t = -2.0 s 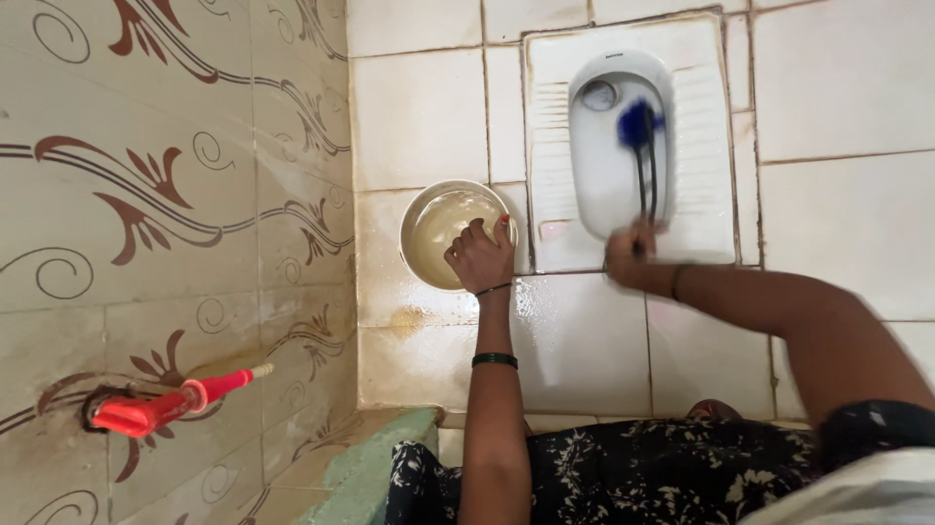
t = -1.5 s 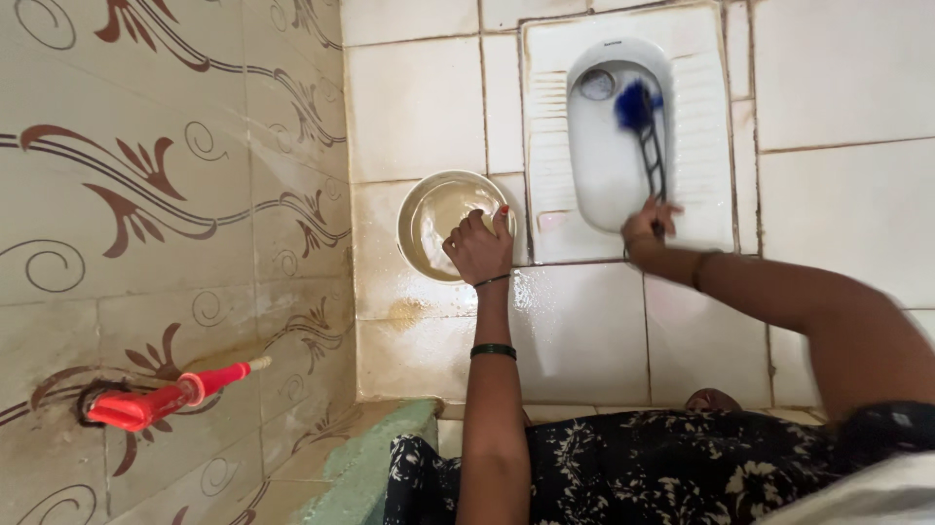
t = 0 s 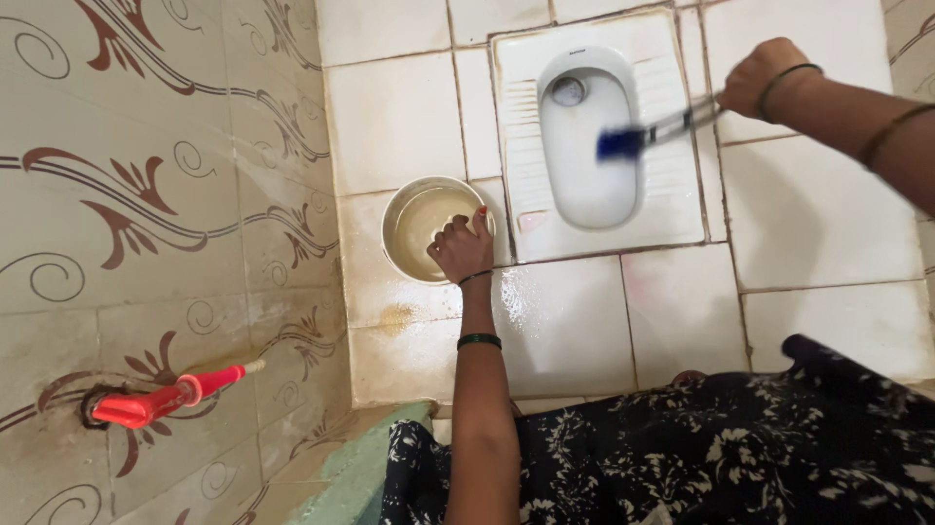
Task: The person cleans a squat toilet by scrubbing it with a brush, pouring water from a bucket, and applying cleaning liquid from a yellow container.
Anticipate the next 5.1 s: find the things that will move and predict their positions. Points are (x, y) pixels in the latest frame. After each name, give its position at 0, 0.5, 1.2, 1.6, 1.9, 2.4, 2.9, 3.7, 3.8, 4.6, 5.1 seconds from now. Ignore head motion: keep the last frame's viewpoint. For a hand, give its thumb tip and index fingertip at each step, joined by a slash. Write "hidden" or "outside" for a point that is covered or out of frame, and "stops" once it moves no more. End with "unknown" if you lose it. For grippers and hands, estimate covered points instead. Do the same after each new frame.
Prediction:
blue-bristled toilet brush: (660, 130) (662, 114) (664, 106) (663, 87) (661, 90) (640, 221) (627, 224) (598, 190) (601, 135) (592, 160) (576, 122)
right hand: (751, 97)/(755, 97) (750, 87)/(749, 90) (749, 73)/(750, 75) (750, 77)/(746, 79) (740, 83)/(750, 87) (698, 247)/(713, 246) (672, 241)/(670, 240) (629, 244)/(634, 247) (622, 202)/(624, 206) (622, 228)/(623, 227) (602, 190)/(604, 187)

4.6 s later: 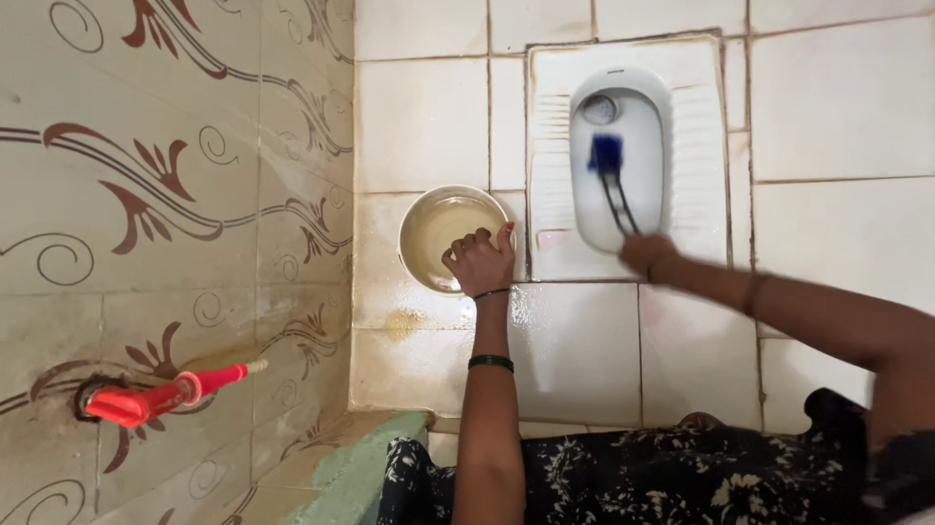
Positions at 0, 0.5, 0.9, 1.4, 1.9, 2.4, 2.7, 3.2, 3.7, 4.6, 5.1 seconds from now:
blue-bristled toilet brush: (614, 187) (601, 147) (604, 128) (602, 125) (611, 140) (629, 176) (610, 137) (602, 145) (598, 167) (603, 230) (615, 239)
right hand: (637, 258)/(637, 258) (620, 218)/(623, 215) (607, 180)/(615, 178) (604, 173)/(609, 174) (628, 195)/(629, 195) (623, 236)/(627, 234) (641, 205)/(640, 204) (610, 217)/(612, 217) (627, 236)/(625, 227) (649, 278)/(651, 274) (647, 287)/(649, 280)

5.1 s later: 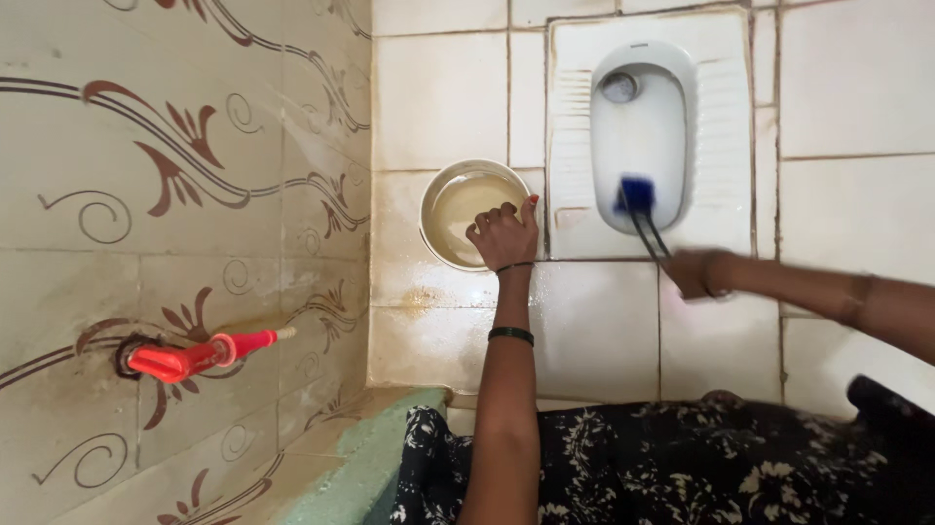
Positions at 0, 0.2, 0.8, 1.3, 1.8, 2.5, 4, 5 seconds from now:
blue-bristled toilet brush: (644, 223) (643, 120) (660, 135) (672, 142) (657, 156) (719, 213) (913, 190) outside
small white and yellow bucket: (475, 214) (482, 213) (487, 225) (483, 224) (483, 221) (476, 212) (497, 251) (544, 213)
left hand: (529, 200)/(511, 215) (535, 203)/(515, 218) (537, 205)/(514, 223) (536, 209)/(515, 224) (539, 209)/(517, 222) (544, 228)/(524, 217) (489, 305)/(493, 299) (851, 218)/(828, 190)
right hand: (674, 272)/(676, 266) (654, 215)/(659, 211) (672, 211)/(673, 209) (642, 240)/(640, 238) (670, 236)/(671, 237) (788, 248)/(794, 277) outside/(922, 269) outside

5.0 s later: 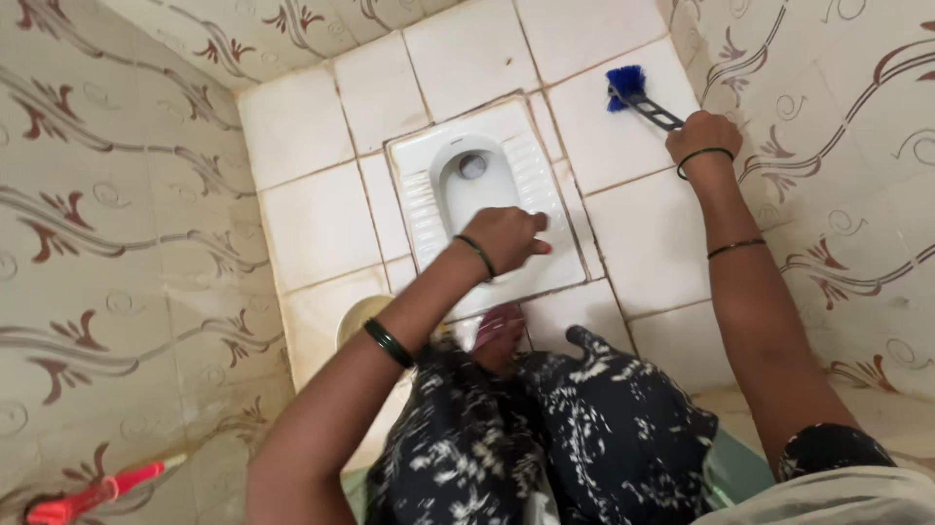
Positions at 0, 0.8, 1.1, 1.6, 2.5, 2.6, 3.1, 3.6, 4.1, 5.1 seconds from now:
blue-bristled toilet brush: (644, 105) (627, 16) (663, 33) outside outside outside (603, 33) (612, 40) outside outside
left hand: (550, 252)/(536, 233) (688, 89)/(671, 83) (674, 161)/(644, 158) (682, 76)/(660, 74) outside outside (629, 23)/(616, 27) (587, 299)/(571, 270) (592, 297)/(572, 263) (610, 266)/(599, 253)
right hand: (678, 137)/(692, 141) (647, 93)/(658, 99) (702, 85)/(722, 104) (696, 42)/(709, 63) (631, 59)/(637, 62) (635, 53)/(641, 54) (640, 102)/(644, 108) (640, 65)/(650, 88) outside outside

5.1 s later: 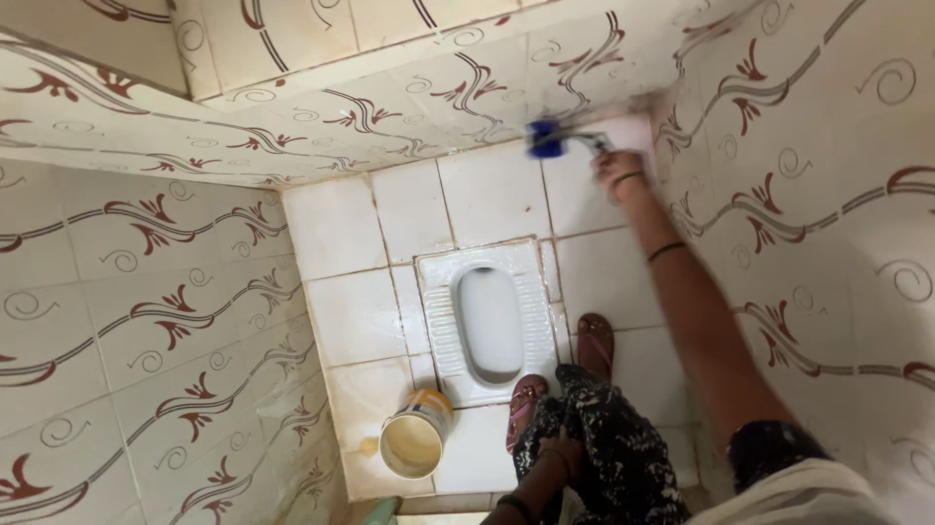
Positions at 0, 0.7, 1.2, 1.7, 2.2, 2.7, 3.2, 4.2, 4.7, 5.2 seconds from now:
blue-bristled toilet brush: (570, 139) (644, 130) (595, 140) (579, 137) (585, 148) (610, 163) (559, 217) (610, 276) (478, 262) (405, 405)
left hand: (581, 486)/(577, 453) (478, 225)/(477, 217) (433, 245)/(435, 236) (439, 292)/(438, 285) (445, 301)/(445, 293) (453, 295)/(454, 287) (456, 297)/(455, 290) (432, 369)/(432, 357) outside/(378, 520) outside
right hand: (609, 150)/(607, 151) (634, 152)/(628, 156) (605, 162)/(602, 166) (602, 165)/(596, 166) (591, 165)/(589, 167) (599, 201)/(600, 203) (581, 281)/(591, 276) (644, 294)/(656, 300) (558, 300)/(544, 281) (461, 435)/(454, 443)

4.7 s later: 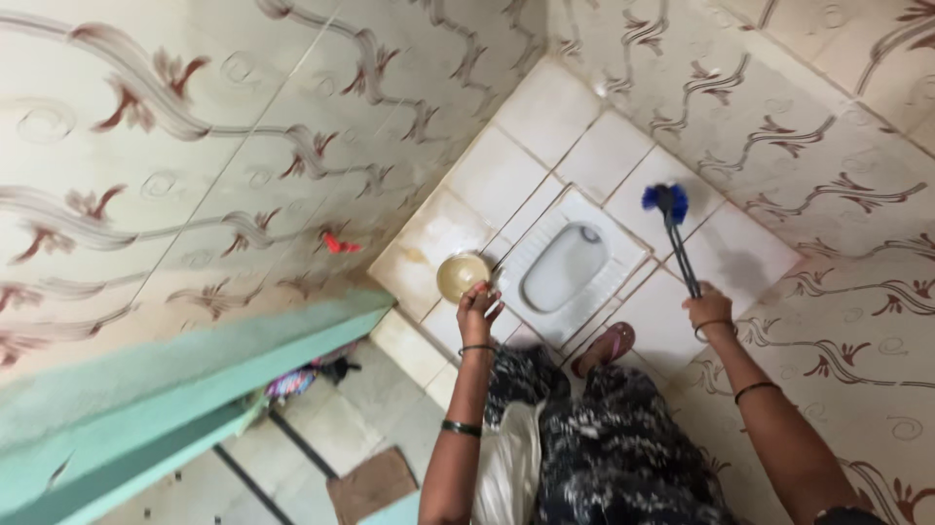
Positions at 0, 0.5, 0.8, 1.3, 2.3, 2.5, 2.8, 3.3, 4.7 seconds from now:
blue-bristled toilet brush: (675, 238) (616, 257) (559, 268) (560, 236) (552, 303) (544, 337) (514, 395) (493, 443) (537, 373)
left hand: (481, 291)/(484, 285) (331, 313)/(334, 305) (239, 322)/(265, 309) (256, 295)/(284, 286) (351, 209)/(373, 206) (347, 225)/(368, 220) (333, 265)/(351, 259) (350, 326)/(355, 321) (312, 477)/(311, 485)
right hand: (690, 296)/(690, 282) (614, 295)/(616, 295) (562, 301)/(559, 300) (562, 266)/(559, 260) (552, 340)/(543, 339) (540, 379)/(534, 376) (509, 438)/(502, 434) (483, 491)/(475, 486) (533, 406)/(526, 405)

